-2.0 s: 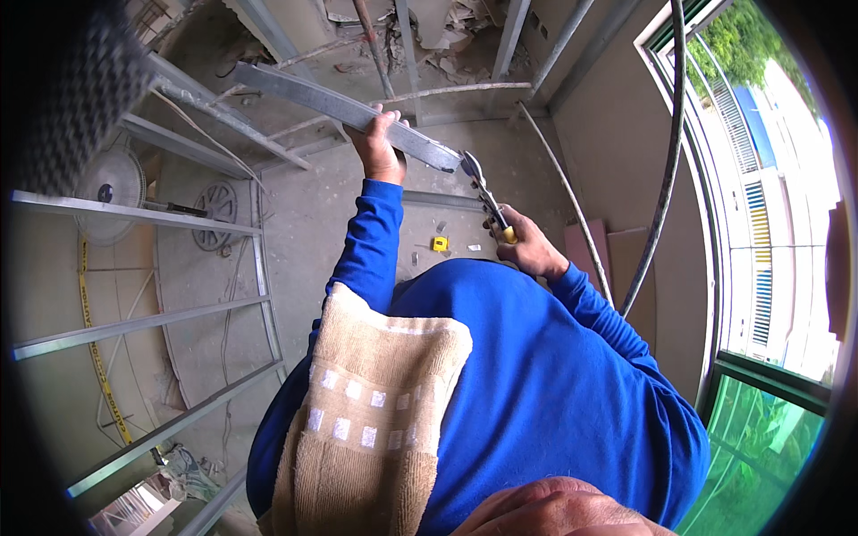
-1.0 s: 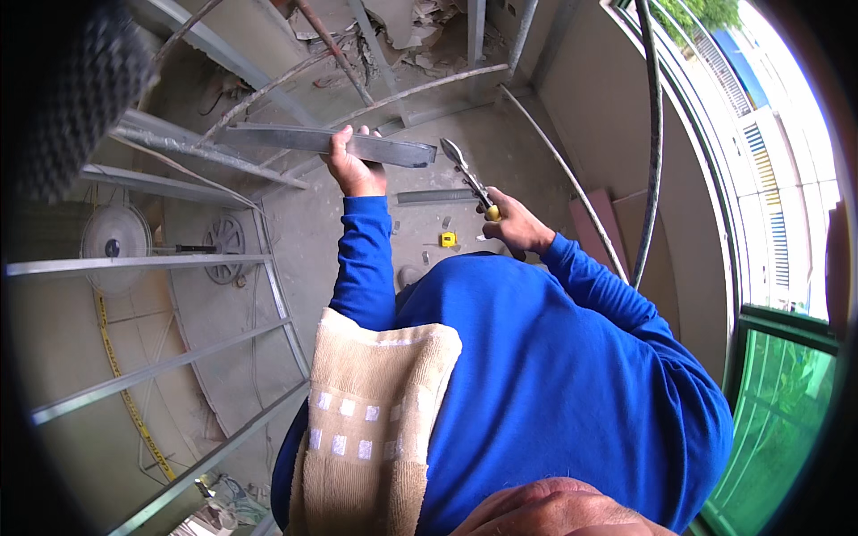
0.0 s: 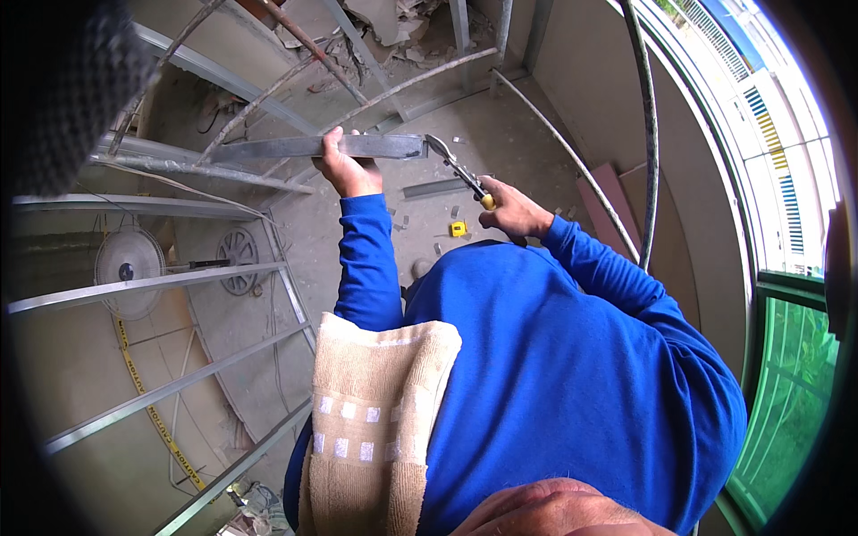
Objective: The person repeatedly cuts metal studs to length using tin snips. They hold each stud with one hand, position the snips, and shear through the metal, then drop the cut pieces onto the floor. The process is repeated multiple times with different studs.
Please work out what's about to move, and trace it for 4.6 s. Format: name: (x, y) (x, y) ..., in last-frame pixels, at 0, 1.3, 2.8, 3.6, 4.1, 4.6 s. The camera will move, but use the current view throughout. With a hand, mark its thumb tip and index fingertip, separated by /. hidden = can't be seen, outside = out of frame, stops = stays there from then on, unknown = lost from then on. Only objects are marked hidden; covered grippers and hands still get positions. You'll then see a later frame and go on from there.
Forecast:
short metal stud: (319, 146) (322, 142) (358, 114) (344, 114) (343, 97) (300, 118)
yellow-handled tin snips: (469, 181) (468, 180) (490, 152) (501, 188) (489, 185) (475, 188)
left hand: (335, 129)/(325, 134) (337, 125)/(326, 129) (363, 138)/(337, 101) (335, 122)/(334, 77) (331, 87)/(338, 92) (320, 97)/(305, 112)
right hand: (485, 220)/(478, 195) (483, 219)/(475, 192) (525, 202)/(489, 159) (532, 223)/(495, 187) (523, 224)/(481, 183) (504, 227)/(475, 194)

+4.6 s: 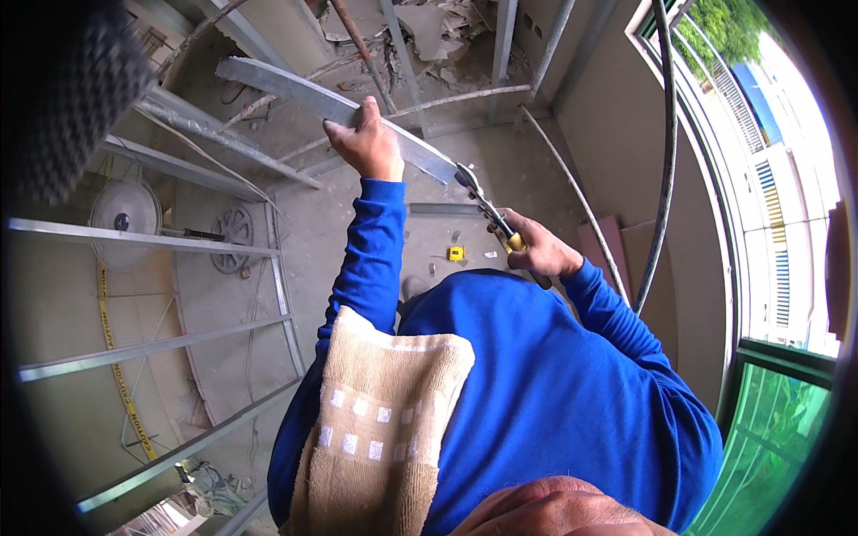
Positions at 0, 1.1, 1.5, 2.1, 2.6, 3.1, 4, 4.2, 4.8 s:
short metal stud: (342, 111) (329, 117) (333, 118) (343, 114) (349, 117) (343, 122) (355, 115) (358, 113) (368, 108)
left hand: (367, 96)/(347, 107) (358, 103)/(337, 112) (362, 106)/(340, 113) (371, 104)/(349, 106) (367, 100)/(347, 106) (354, 103)/(335, 109) (372, 101)/(360, 110) (376, 98)/(363, 105) (383, 95)/(369, 99)
right hand: (513, 259)/(491, 223) (503, 261)/(486, 225) (501, 262)/(485, 227) (504, 260)/(496, 240) (500, 254)/(499, 237) (493, 254)/(488, 215) (497, 254)/(490, 220) (497, 254)/(491, 224) (497, 249)/(496, 234)

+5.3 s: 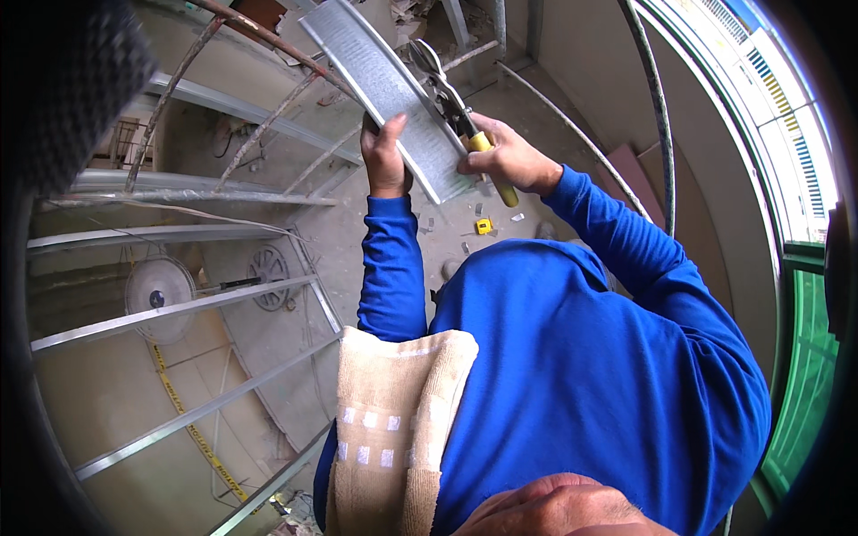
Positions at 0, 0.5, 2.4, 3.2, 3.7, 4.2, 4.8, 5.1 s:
short metal stud: (391, 96) (370, 127) (299, 167) (304, 163) (304, 162) (298, 167) (342, 326) (491, 529)
yellow-handled tin snips: (461, 118) (463, 120) (470, 191) (469, 170) (463, 175) (479, 165) hidden hidden
left hand: (402, 113)/(395, 96) (387, 133)/(378, 119) (311, 160)/(302, 146) (302, 157)/(307, 140) (299, 158)/(311, 140) (291, 163)/(300, 143) (378, 347)/(339, 362) (494, 493)/(519, 520)
right hand: (465, 164)/(454, 139) (476, 171)/(452, 115) (494, 231)/(483, 214) (490, 211)/(486, 188) (481, 214)/(475, 186) (489, 195)/(484, 184) (433, 202)/(441, 199) (414, 269)/(418, 263)

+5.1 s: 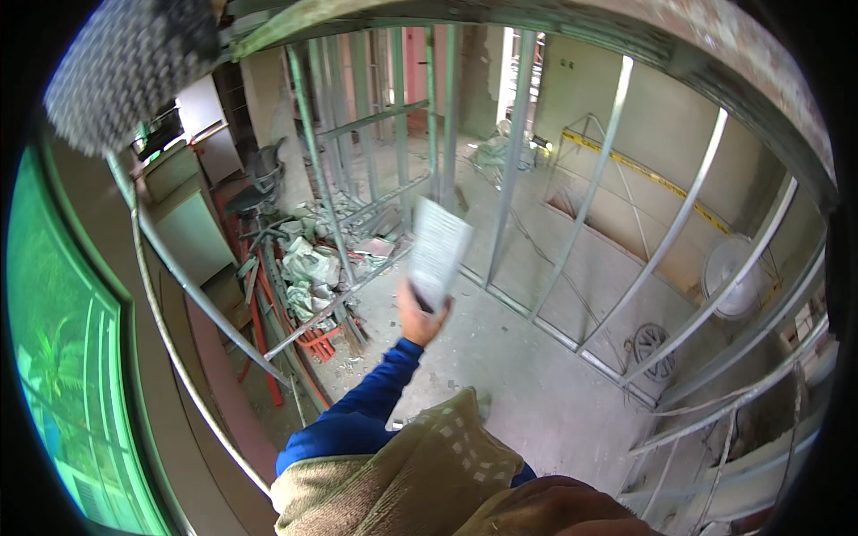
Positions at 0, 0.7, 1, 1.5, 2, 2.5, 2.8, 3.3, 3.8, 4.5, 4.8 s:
long metal stud: (530, 523) (530, 523) (530, 523) (530, 523) (530, 523) (530, 523) (530, 523) (533, 512) (524, 511) (511, 509) (514, 502)
yellow-handled tin snips: hidden hidden hidden (491, 510) outside (473, 535) (473, 512) (481, 518) (483, 519) (484, 509) (474, 503)
left hand: (450, 298)/(410, 271) outside outside (482, 396)/(503, 378) (509, 421)/(523, 412) (518, 467)/(526, 470) (531, 483)/(533, 484) (510, 522)/(512, 525) outside (515, 496)/(517, 483) (483, 494)/(503, 492)
right hand: (570, 448)/(566, 453) (510, 417)/(511, 422) (500, 454)/(501, 458) (477, 501)/(474, 508) outside (480, 533)/(473, 527) (480, 513)/(472, 505) (488, 507)/(477, 500) (491, 516)/(484, 509) (492, 505)/(483, 499) (488, 500)/(466, 493)

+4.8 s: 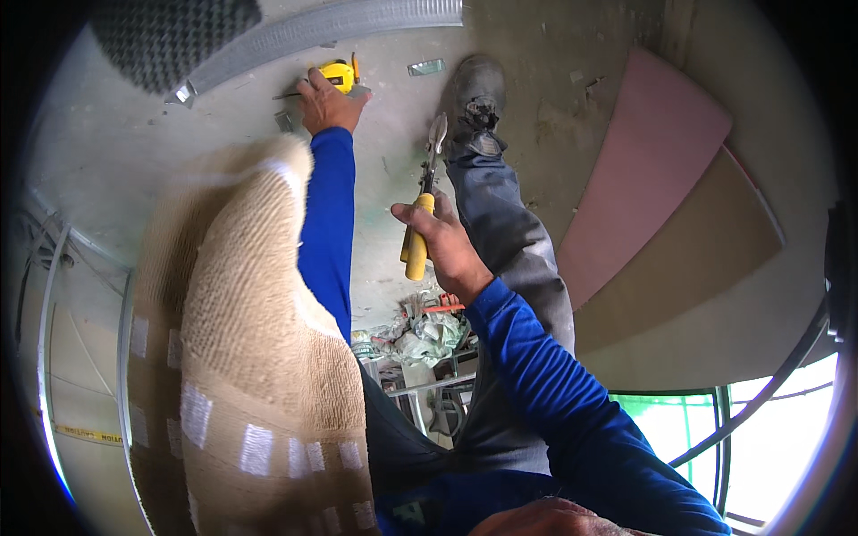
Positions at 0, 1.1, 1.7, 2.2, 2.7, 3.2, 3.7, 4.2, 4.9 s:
yellow-handled tin snips: (426, 194) (380, 125) stops
yellow tape measure: (337, 78) (274, 215) (286, 208) (282, 184) (228, 106) (223, 97) hidden hidden hidden
left hand: (360, 93)/(315, 72) (258, 189)/(290, 177) (315, 206)/(283, 166) (300, 184)/(286, 160) (241, 99)/(235, 103) (229, 91)/(220, 93) (231, 87)/(218, 94) (234, 79)/(221, 95) (233, 80)/(219, 97)
right hand: (396, 211)/(417, 197) (365, 60)/(387, 56) (362, 83)/(354, 69) (381, 86)/(377, 81) outside outside (339, 37)/(333, 24) (302, 19)/(305, 17) (261, 21)/(265, 15)

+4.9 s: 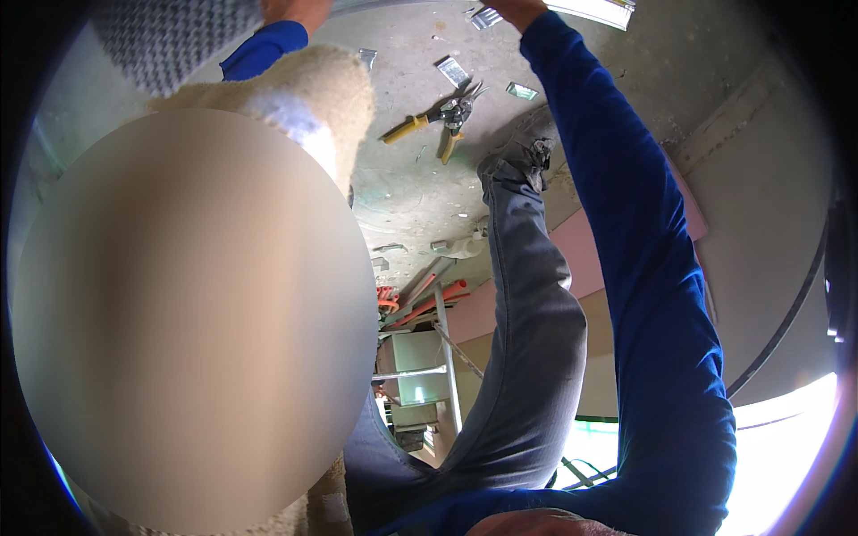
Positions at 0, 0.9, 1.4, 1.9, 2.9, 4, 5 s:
right hand: outside outside outside outside outside outside (410, 11)/(409, 7)

